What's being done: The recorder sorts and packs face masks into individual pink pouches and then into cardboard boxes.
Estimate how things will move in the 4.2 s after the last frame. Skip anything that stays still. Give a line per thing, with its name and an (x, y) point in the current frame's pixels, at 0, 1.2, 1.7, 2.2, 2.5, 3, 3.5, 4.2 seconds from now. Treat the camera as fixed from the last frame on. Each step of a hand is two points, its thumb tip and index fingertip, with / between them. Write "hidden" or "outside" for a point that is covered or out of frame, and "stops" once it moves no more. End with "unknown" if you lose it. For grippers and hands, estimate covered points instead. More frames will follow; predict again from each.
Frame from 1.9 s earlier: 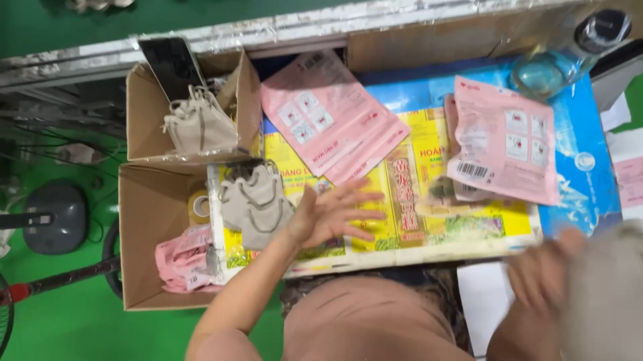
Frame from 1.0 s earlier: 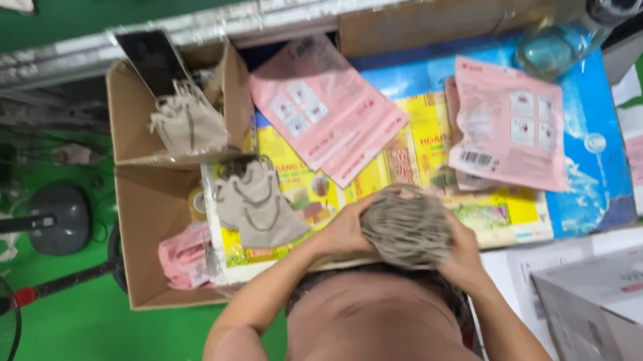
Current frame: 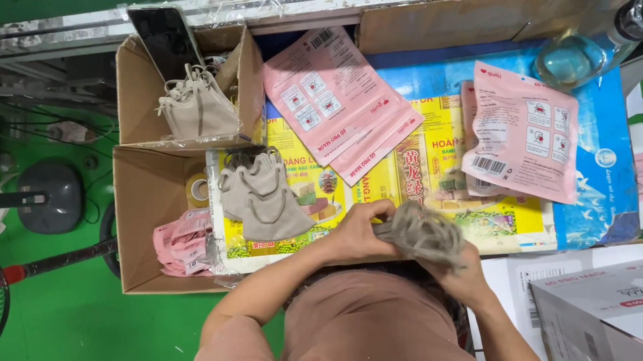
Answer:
stack of beige face masks: (422, 234) (420, 178) (441, 203) (473, 217) (451, 243) hidden hidden hidden
pink mask pouch: (330, 95) (361, 130) (362, 178) (394, 178) (423, 208) (461, 292) (472, 281) (511, 278)
left hand: (405, 254)/(399, 223) (362, 169)/(360, 164) (397, 208)/(393, 206) (414, 212)/(408, 208) (430, 245)/(426, 233) (452, 280)/(457, 226) (464, 258)/(472, 241) (475, 236)/(466, 234)
right hand: (418, 258)/(422, 234) (406, 197)/(407, 173) (425, 218)/(413, 201) (425, 231)/(422, 205) (436, 241)/(434, 213) (447, 281)/(436, 255) (493, 264)/(498, 241) (520, 295)/(520, 284)

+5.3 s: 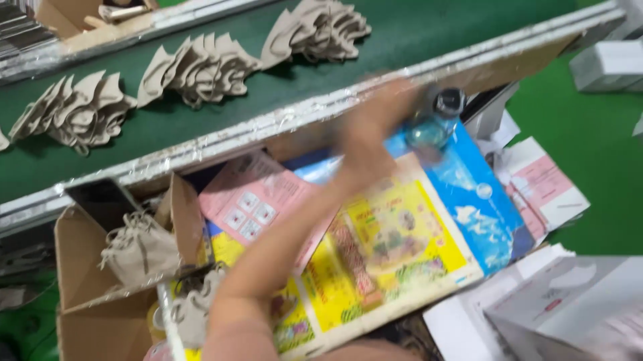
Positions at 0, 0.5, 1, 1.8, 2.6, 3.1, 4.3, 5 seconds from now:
stack of beige face masks: (316, 32) (324, 10) (398, 242) (372, 267) (355, 264) (367, 295) (321, 216) (346, 258)
pink mask pouch: (251, 201) (251, 201) (251, 201) (251, 201) (251, 201) (251, 201) (252, 191) (307, 227)
left hand: (426, 160)/(402, 90) (344, 36)/(341, 16) (380, 252)/(404, 227) (284, 228)/(345, 245) (344, 277)/(341, 241) (342, 294)/(362, 268) (271, 212)/(272, 208) (330, 266)/(323, 251)

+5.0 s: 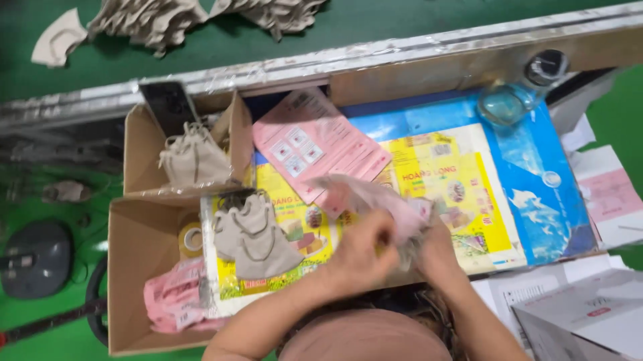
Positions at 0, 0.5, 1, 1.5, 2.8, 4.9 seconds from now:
pink mask pouch: (374, 204) (426, 289) (435, 294) (424, 270) (479, 209) (475, 177)
stack of beige face masks: (276, 13) (276, 13) (276, 13) (276, 13) outside (393, 251)
left hand: (395, 246)/(390, 231) (435, 292)/(429, 249) (429, 283)/(431, 274) (403, 250)/(404, 244) (318, 27)/(320, 9) (383, 265)/(378, 223)
right hand: (402, 238)/(407, 215) (429, 303)/(416, 283) (450, 277)/(452, 262) (457, 285)/(460, 268) (448, 251)/(458, 231) (407, 268)/(420, 226)

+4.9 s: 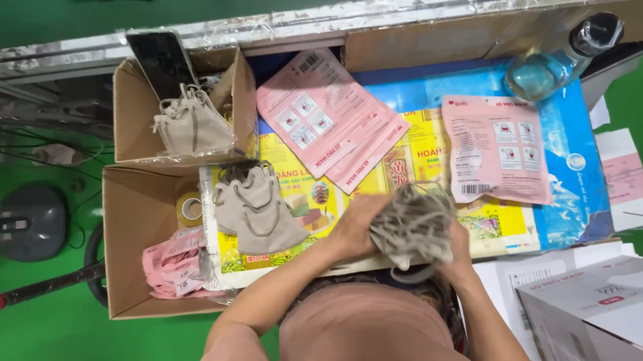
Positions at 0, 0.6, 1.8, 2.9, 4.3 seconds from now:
stack of beige face masks: (413, 227) (437, 250) (422, 195) (447, 235) hidden
pink mask pouch: (320, 110) (320, 110) (310, 104) (383, 171) (455, 277)
left hand: (392, 239)/(392, 196) (402, 252)/(423, 240) (329, 139)/(327, 136) (409, 216)/(402, 203) (450, 255)/(444, 245)
right hand: (413, 242)/(431, 200) (430, 215)/(426, 221) (404, 210)/(416, 193) (415, 218)/(416, 202) (461, 287)/(467, 263)

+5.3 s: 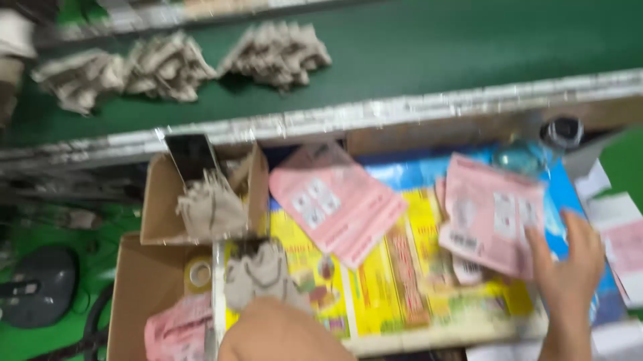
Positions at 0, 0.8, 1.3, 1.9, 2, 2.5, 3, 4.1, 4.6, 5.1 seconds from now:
stack of beige face masks: (278, 55) (378, 53) (414, 293) (416, 331) (415, 334) (399, 333) (400, 328) (399, 311) (394, 347) (375, 295)
pink mask pouch: (327, 196) (327, 196) (327, 196) (327, 196) (327, 196) (327, 196) (327, 196) (327, 196) (327, 196) (317, 204)
left hand: outside/(472, 295) (389, 72)/(392, 54) (391, 305)/(426, 274) (345, 318)/(350, 236) (331, 310)/(364, 252) (384, 352)/(381, 279) (366, 360)/(383, 299) (385, 337)/(388, 275) (383, 351)/(400, 312) (338, 240)/(339, 234)
right hand: (529, 230)/(562, 219) (400, 291)/(401, 286) (404, 308)/(413, 276) (433, 333)/(450, 278) (425, 329)/(441, 276) (416, 346)/(424, 306) (410, 343)/(410, 303) (419, 330)/(424, 291) (405, 338)/(404, 298) (393, 297)/(393, 268)

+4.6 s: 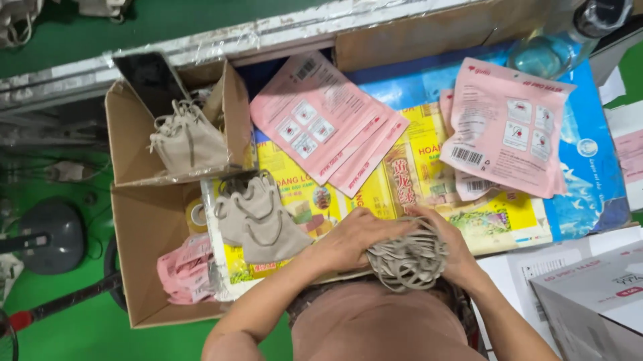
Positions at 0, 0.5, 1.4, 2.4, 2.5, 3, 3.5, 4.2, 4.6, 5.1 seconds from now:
stack of beige face masks: (407, 255) (384, 206) (432, 181) (454, 229) (461, 220) hidden hidden hidden hidden hidden
pink mask pouch: (309, 114) (319, 115) (333, 148) (418, 249) (415, 259) (437, 256) (442, 252) (483, 308) (491, 296) (507, 234)
left hand: (390, 259)/(410, 223) (343, 155)/(344, 149) (383, 179)/(382, 169) (427, 264)/(418, 213) (436, 265)/(426, 230) (417, 239)/(436, 238) (435, 234)/(436, 225) (469, 286)/(466, 280) (451, 251)/(454, 248) (457, 158)/(455, 161)
right hand: (410, 247)/(412, 211) (400, 211)/(401, 182) (408, 193)/(389, 181) (448, 254)/(449, 234) (441, 255)/(436, 236) (443, 254)/(433, 240) (455, 252)/(456, 228) (464, 293)/(468, 282) (481, 312)/(492, 310) (553, 239)/(553, 203)

